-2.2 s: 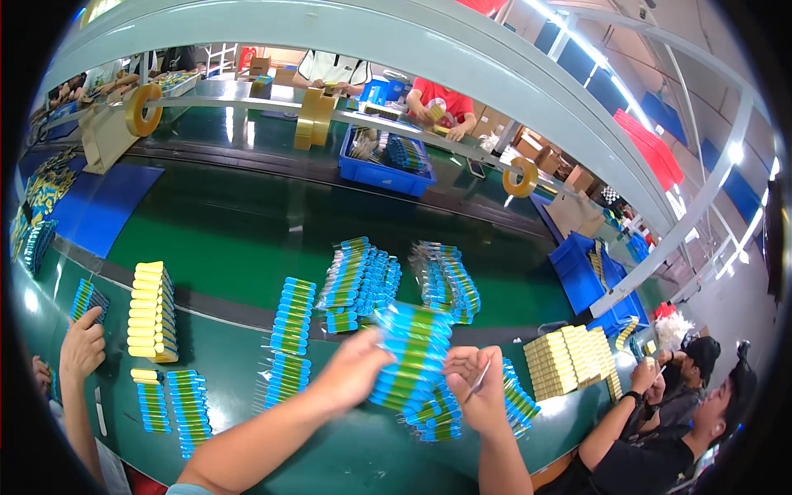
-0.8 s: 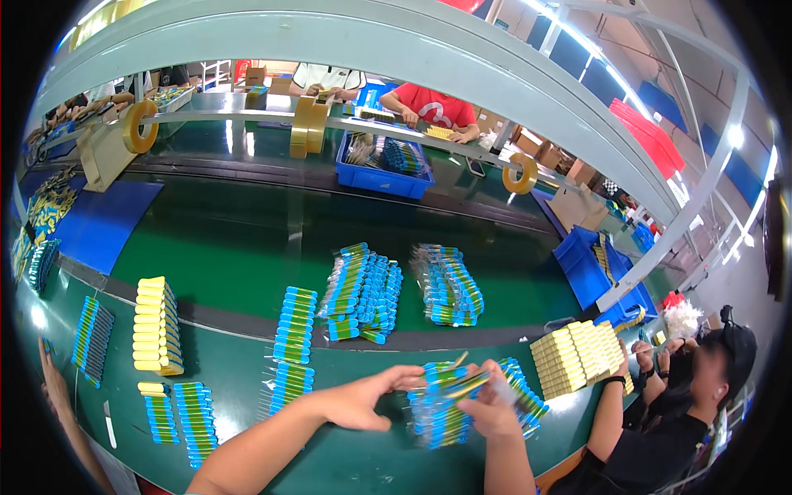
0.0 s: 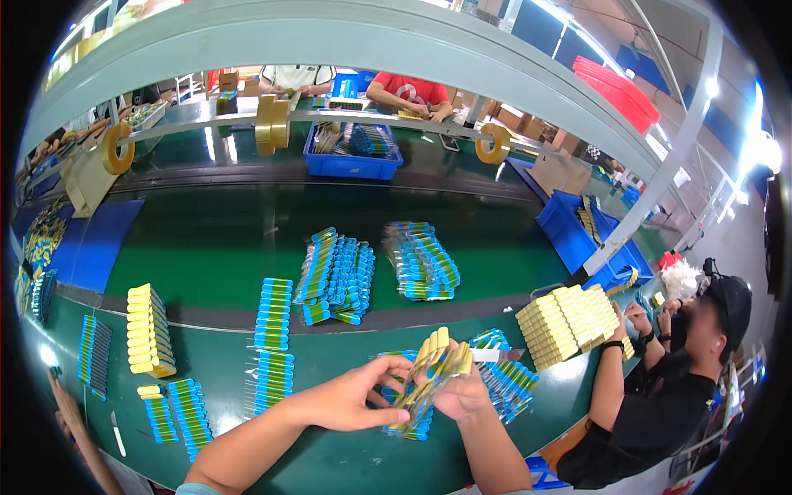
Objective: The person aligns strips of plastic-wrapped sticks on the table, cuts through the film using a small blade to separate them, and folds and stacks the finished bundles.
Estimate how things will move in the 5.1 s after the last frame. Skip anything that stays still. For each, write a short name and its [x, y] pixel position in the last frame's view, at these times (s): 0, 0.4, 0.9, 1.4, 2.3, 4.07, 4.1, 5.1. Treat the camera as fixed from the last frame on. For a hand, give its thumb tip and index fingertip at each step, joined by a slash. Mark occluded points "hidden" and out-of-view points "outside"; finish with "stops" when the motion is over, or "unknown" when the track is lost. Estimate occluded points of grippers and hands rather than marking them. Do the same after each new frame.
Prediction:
small white-handled blade: [493, 355] [450, 369] [473, 356] [495, 346] [545, 345] [587, 368] [586, 368] [468, 370]
bundle of wrapped blue-green stick strips: [433, 371] [416, 359] [420, 358] [446, 354] [491, 331] [512, 336] [512, 338] [408, 367]
strip of wrapped blue-green sticks: hidden hidden hidden hidden [413, 356] [416, 375] [416, 374] [209, 339]
left hand: [403, 421]/[415, 363] [408, 420]/[408, 364] [403, 407]/[398, 349] [389, 440]/[398, 384] [392, 399]/[387, 334] [397, 402]/[399, 397] [395, 402]/[396, 399] [197, 368]/[184, 355]
right hand: [447, 381]/[444, 344] [418, 364]/[453, 350] [416, 379]/[426, 343] [449, 363]/[444, 334] [494, 340]/[497, 312] [520, 337]/[516, 305] [519, 341]/[516, 309] [419, 386]/[419, 350]

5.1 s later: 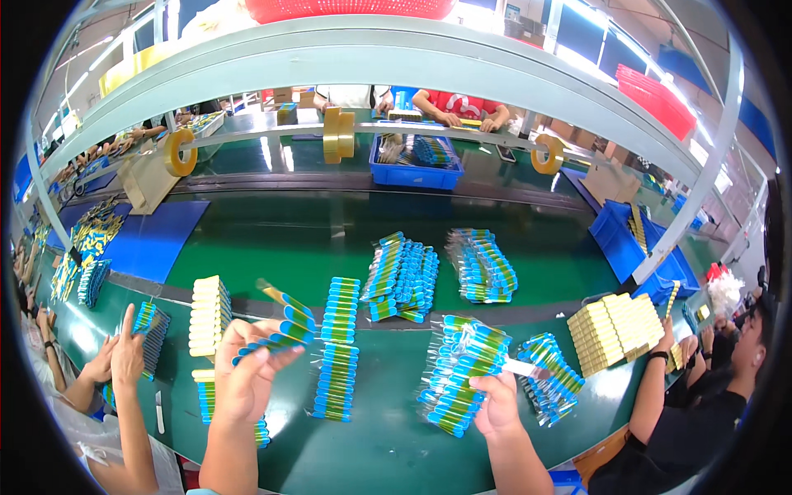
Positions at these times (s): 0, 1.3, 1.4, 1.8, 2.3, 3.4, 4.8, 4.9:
small white-handled blade: [523, 369] [518, 375] [514, 378] [444, 408] [550, 361] [441, 375] [428, 391] [426, 390]
bundle of wrapped blue-green stick strips: [468, 365] [464, 374] [458, 379] [434, 386] [516, 358] [489, 364] stops
pile of wrapped blue-green stick strips: [458, 401] [458, 401] [458, 401] [458, 401] [458, 401] [426, 380] stops
left hand: [271, 350]/[259, 338] [370, 422]/[385, 386] [379, 427]/[394, 387] [407, 428]/[399, 370] [366, 411]/[375, 383] [364, 422]/[370, 400] [320, 374]/[315, 359] [324, 381]/[304, 339]
right hand: [476, 382]/[479, 349] [468, 389]/[471, 361] [459, 396]/[463, 366] [416, 418]/[451, 394] [516, 367]/[538, 352] [435, 385]/[453, 365] [423, 394]/[436, 390] [423, 392]/[433, 388]

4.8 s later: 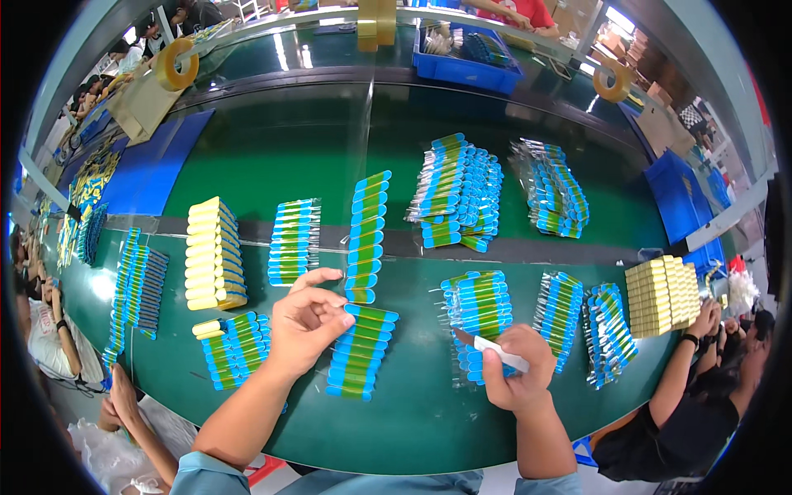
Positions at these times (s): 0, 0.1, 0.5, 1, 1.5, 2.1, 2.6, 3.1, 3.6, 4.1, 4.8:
small white-handled blade: [490, 349] [488, 348] [458, 346] [417, 361] [480, 322] [571, 311] [526, 293] [670, 310] [674, 296] [624, 317] [495, 349]
strip of wrapped blue-green sticks: [366, 238] [375, 242] [378, 265] [410, 293] [380, 268] [386, 273] [417, 326] [395, 328] [398, 323] [438, 360] [395, 375]
strip of wrapped blue-green sticks: [361, 353] [368, 354] [373, 376] [392, 401] [382, 394] [480, 336] [485, 318] [620, 313] [631, 327] [623, 331] hidden
left hand: [349, 319]/[343, 302] [355, 330]/[329, 276] [364, 345]/[344, 282] [390, 378]/[405, 340] [385, 374]/[364, 284] [314, 408]/[359, 288] [372, 453]/[399, 372] [377, 431]/[376, 377] [380, 386]/[380, 369] [403, 421]/[417, 414] [388, 377]/[386, 370]
right hand: [482, 351]/[502, 350] [482, 349]/[499, 347] [463, 353]/[471, 350] [431, 372]/[433, 367] [497, 338]/[484, 339] [495, 343]/[535, 320] [492, 327]/[525, 307] [629, 307]/[648, 311] [640, 316]/[658, 311] [527, 347]/[540, 327] [455, 360]/[490, 346]

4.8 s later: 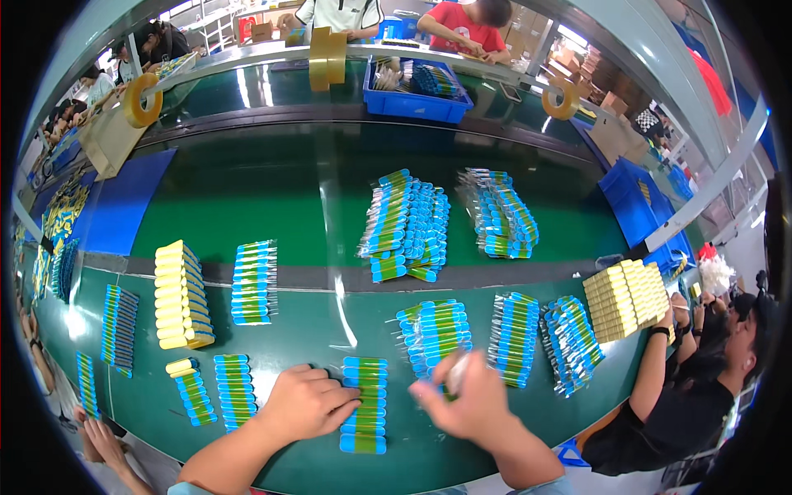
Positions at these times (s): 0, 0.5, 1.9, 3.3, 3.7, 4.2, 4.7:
small white-handled blade: [457, 374] [542, 311] [530, 324] [588, 327] [583, 316] [596, 326] [530, 323]
left hand: [357, 407]/[354, 400] [356, 407]/[349, 401] [346, 407]/[344, 391] stops
right hand: [419, 387]/[452, 371] [509, 348]/[546, 333] [492, 355]/[535, 344] [548, 338]/[576, 331] [548, 355]/[584, 339] [565, 346]/[598, 330] [500, 359]/[537, 342]

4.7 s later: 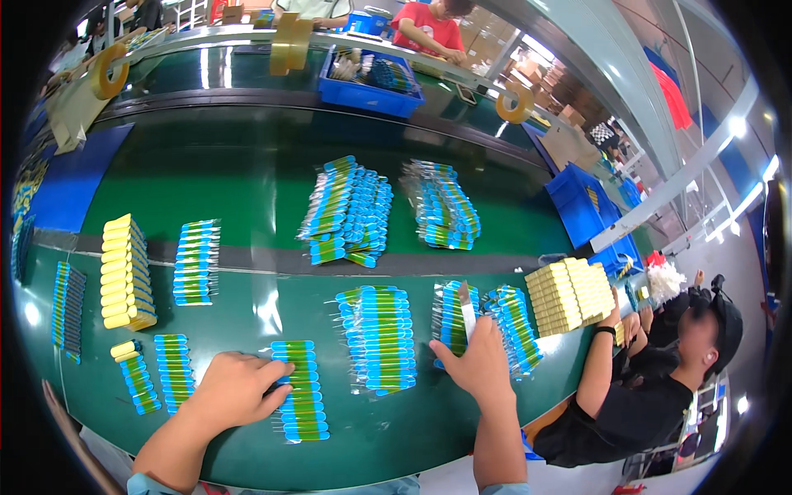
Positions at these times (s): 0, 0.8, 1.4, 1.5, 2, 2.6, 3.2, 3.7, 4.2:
small white-handled blade: [468, 312] [489, 312] [518, 315] [527, 312] [519, 308] [515, 316] [511, 315] [533, 334] [551, 320]
bundle of wrapped blue-green stick strips: [453, 322] [453, 322] [453, 322] [453, 322] [453, 322] [440, 325] [438, 338] [467, 319] [482, 326]
pile of wrapped blue-green stick strips: [510, 329] [510, 329] [497, 315] [501, 312] [502, 309] [493, 307] [497, 309] [508, 320] [508, 320]
left hand: [287, 389]/[284, 372] [292, 392]/[291, 374] [312, 412]/[312, 411] [314, 413]/[315, 408] [369, 407]/[379, 389] [455, 302]/[467, 271] [455, 324]/[461, 299] [486, 314]/[488, 286] [501, 307]/[495, 285]
right hand: [438, 347]/[476, 331] [467, 341]/[492, 330] [498, 351]/[523, 332] [504, 348]/[525, 332] [494, 348]/[518, 329] [485, 332]/[512, 320] [481, 333]/[514, 325] [514, 337]/[541, 320] [494, 334]/[529, 321]

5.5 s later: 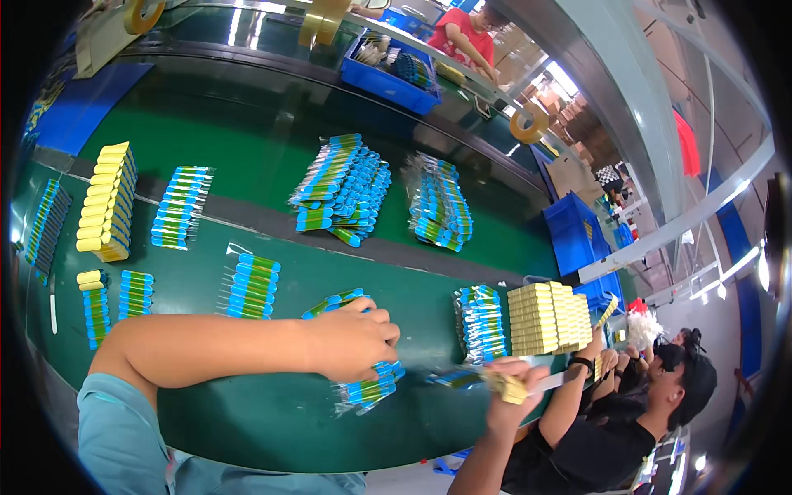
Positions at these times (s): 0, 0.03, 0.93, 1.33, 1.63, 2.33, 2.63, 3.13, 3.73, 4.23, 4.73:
small white-handled blade: [553, 380] [562, 384] [539, 335] [497, 297] [480, 304] [468, 314] [468, 323] [471, 321] [469, 341] [519, 333] [377, 302]
bundle of wrapped blue-green stick strips: [485, 380] [495, 377] [463, 341] [436, 369] [418, 360] [414, 375] [407, 368] [413, 347] [402, 346] [451, 350] [353, 337]
left hand: [375, 379]/[390, 362] [376, 380]/[390, 363] [448, 350]/[458, 323] [403, 351]/[430, 332] [381, 346]/[408, 333] [380, 349]/[410, 343] [371, 318]/[401, 336] [403, 332]/[405, 316] [391, 317]/[390, 318] [337, 347]/[367, 293] [296, 368]/[289, 342]
right hand: [498, 371]/[526, 379] [514, 375]/[542, 381] [478, 345]/[516, 335] [483, 360]/[469, 321] [458, 353]/[457, 329] [452, 387]/[443, 343] [437, 373]/[441, 342] [437, 361]/[438, 327] [402, 345]/[449, 339] [474, 338]/[500, 342] [375, 329]/[396, 319]

